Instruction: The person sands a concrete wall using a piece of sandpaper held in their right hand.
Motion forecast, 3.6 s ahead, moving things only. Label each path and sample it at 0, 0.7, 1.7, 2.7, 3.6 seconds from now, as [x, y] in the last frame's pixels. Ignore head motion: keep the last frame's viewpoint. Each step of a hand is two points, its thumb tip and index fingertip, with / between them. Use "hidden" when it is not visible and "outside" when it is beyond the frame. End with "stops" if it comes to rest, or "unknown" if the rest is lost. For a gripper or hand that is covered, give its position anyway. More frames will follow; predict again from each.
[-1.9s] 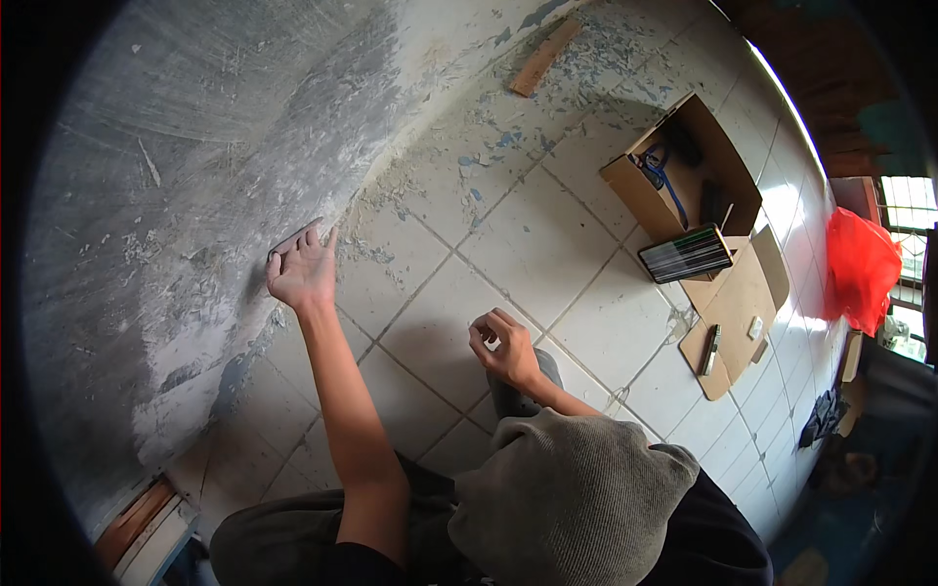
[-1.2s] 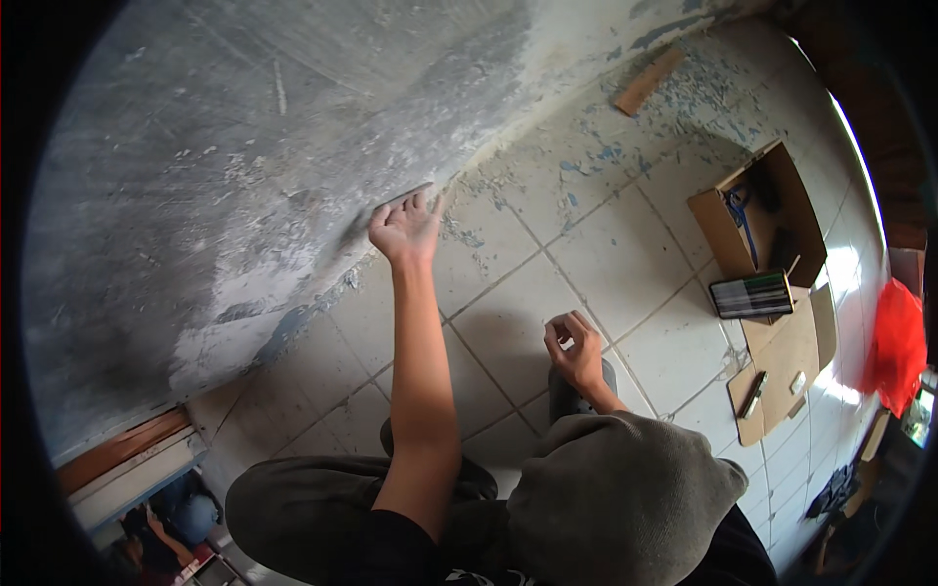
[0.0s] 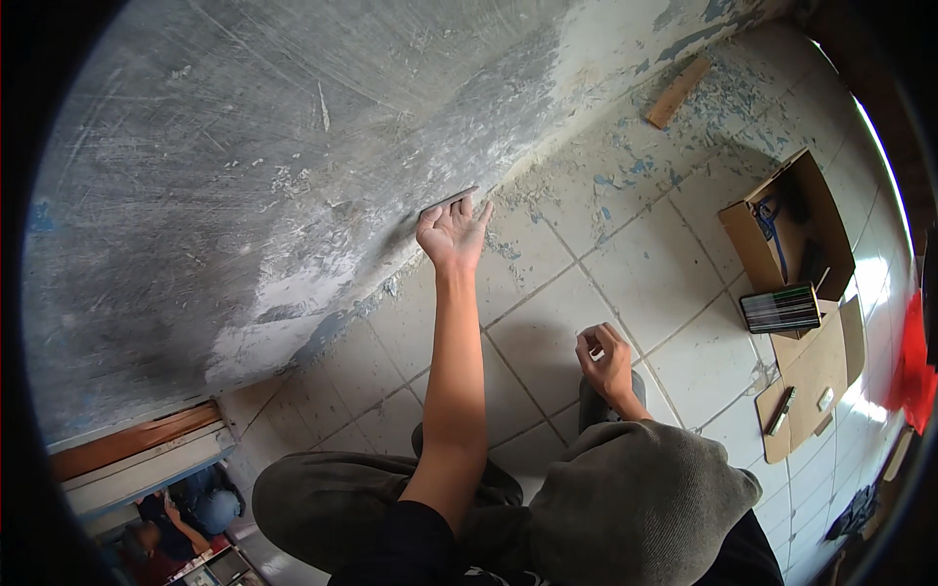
worn reddish-brown sandpaper piece: [448, 201] [454, 195] [460, 197] [475, 190] [462, 198]
left hand: [436, 204]/[451, 179] [439, 198]/[459, 176] [457, 195]/[467, 175] [466, 183]/[476, 179] [455, 197]/[471, 181]

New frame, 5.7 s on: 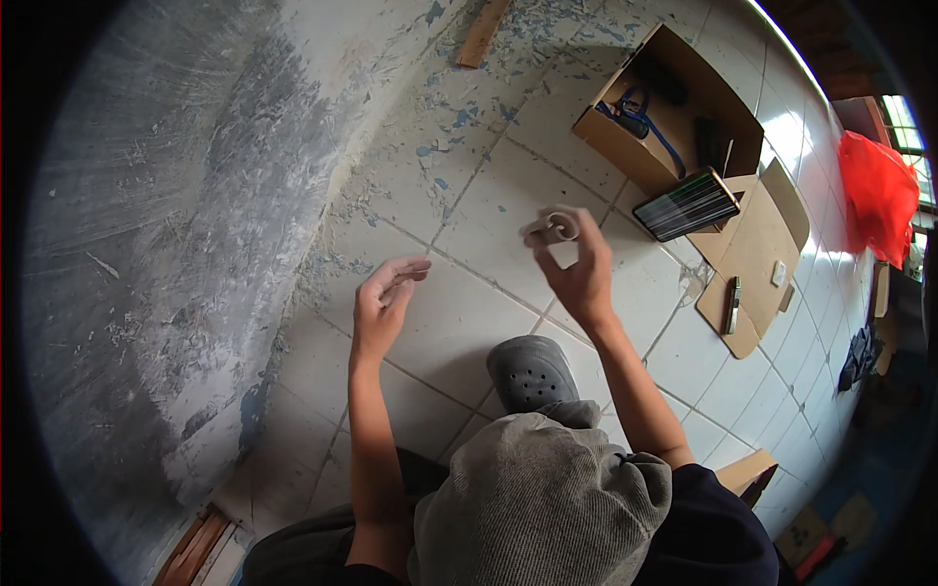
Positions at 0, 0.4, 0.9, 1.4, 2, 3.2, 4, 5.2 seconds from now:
worn reddish-brown sandpaper piece: [554, 229] [543, 265] [472, 297] [519, 250] [503, 280] [548, 257] [550, 246] [546, 255]
left hand: [409, 282]/[422, 261] [435, 287]/[445, 265] [460, 301]/[468, 283] [454, 289]/[454, 261] [439, 287]/[437, 264] [456, 283]/[462, 267] [454, 285]/[463, 272] [438, 301]/[462, 278]
right hand: [531, 249]/[541, 223] [533, 273]/[536, 250] [479, 317]/[480, 282] [512, 267]/[521, 242] [499, 285]/[498, 265] [542, 261]/[545, 241] [539, 251]/[547, 236] [556, 268]/[552, 248]

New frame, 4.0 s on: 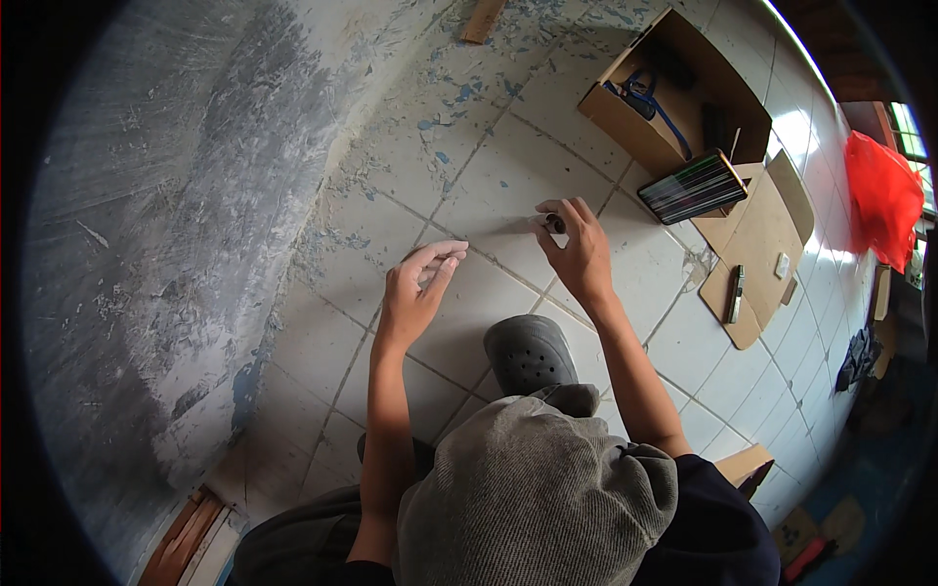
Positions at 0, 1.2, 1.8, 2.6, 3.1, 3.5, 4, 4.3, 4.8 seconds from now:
worn reddish-brown sandpaper piece: [550, 223] [545, 230] [536, 230] [464, 233] [448, 253] [469, 263] [412, 240] [305, 273] [270, 219]
left hand: [450, 260]/[460, 247] [433, 276]/[459, 253] [436, 276]/[460, 253] [433, 240]/[435, 219] [429, 247]/[428, 226] [452, 264]/[452, 236] [409, 244]/[405, 222] [286, 282]/[293, 267] [238, 273]/[266, 225]
right hand: [539, 227]/[547, 212] [556, 244]/[552, 223] [550, 242]/[544, 221] [475, 264]/[471, 246] [481, 283]/[467, 227] [484, 252]/[469, 239] [471, 252]/[481, 239] [483, 324]/[484, 307] [476, 332]/[477, 314]

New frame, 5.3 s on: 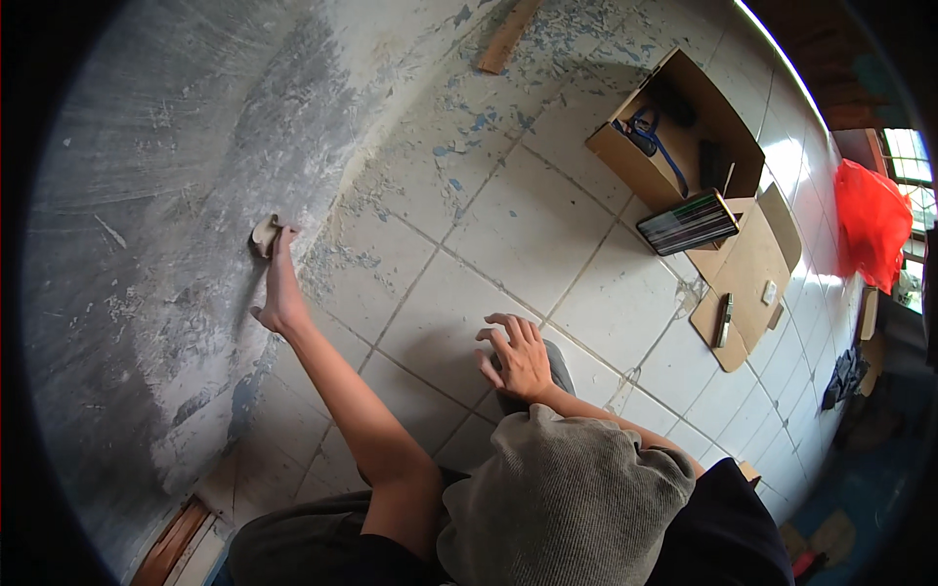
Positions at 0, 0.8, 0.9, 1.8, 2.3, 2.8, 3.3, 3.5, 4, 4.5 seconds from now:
worn reddish-brown sandpaper piece: [267, 236] [269, 242] [289, 230] [295, 225] [286, 236] [281, 234] [294, 223] [275, 233] stops
left hand: [245, 295]/[273, 235] [246, 323]/[260, 245] [256, 307]/[277, 233] [258, 303]/[285, 230] [254, 313]/[279, 241] [255, 311]/[276, 237] [261, 297]/[283, 228] [252, 311]/[274, 234] [248, 309]/[274, 233] [243, 310]/[275, 237]

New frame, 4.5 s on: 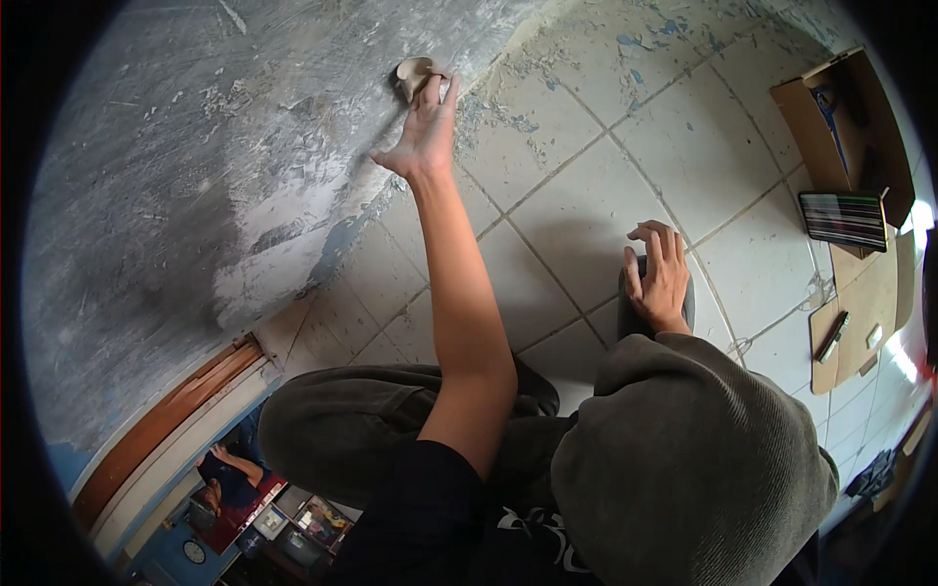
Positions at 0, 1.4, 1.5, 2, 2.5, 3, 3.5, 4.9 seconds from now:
worn reddish-brown sandpaper piece: [415, 78] [476, 115] [481, 118] [486, 130] [500, 119] [481, 77] [214, 585] outside
left hand: [366, 151]/[419, 84] [462, 122]/[460, 105] [465, 124]/[464, 105] [482, 123]/[481, 106] [501, 107]/[499, 87] [492, 77]/[484, 41] [223, 555]/[146, 470] outside/[245, 526]
right hand: [629, 251]/[636, 237] [629, 253]/[634, 238] [628, 253]/[634, 239] [656, 238]/[660, 223] [606, 107]/[602, 96] [515, 76]/[501, 65] outside outside

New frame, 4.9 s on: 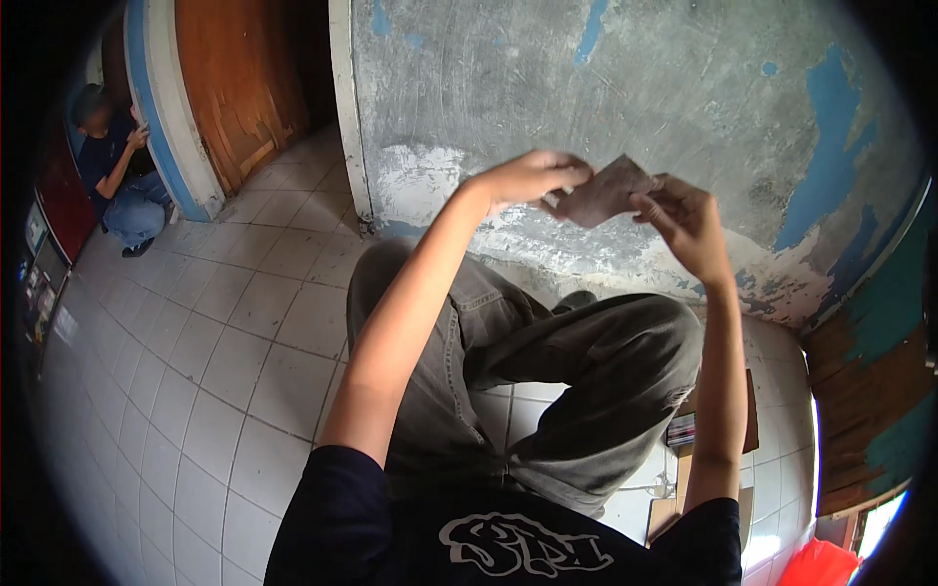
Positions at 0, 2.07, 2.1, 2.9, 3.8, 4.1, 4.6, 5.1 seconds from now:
worn reddish-brown sandpaper piece: [605, 193] [507, 278] [506, 279] [525, 294] [528, 269] [528, 275] [554, 282] [570, 263]
left hand: [596, 176]/[595, 175] [498, 253]/[496, 260] [503, 254]/[503, 261] [518, 277]/[520, 274] [511, 266]/[513, 266] [512, 267]/[511, 266] [507, 274]/[508, 271] [507, 276]/[511, 275]
right hand: [638, 201]/[635, 195] [517, 255]/[510, 255] [518, 258]/[511, 258] [536, 277]/[533, 280] [545, 259]/[529, 251] [532, 270]/[526, 259] [560, 282]/[556, 278] [596, 259]/[581, 265]

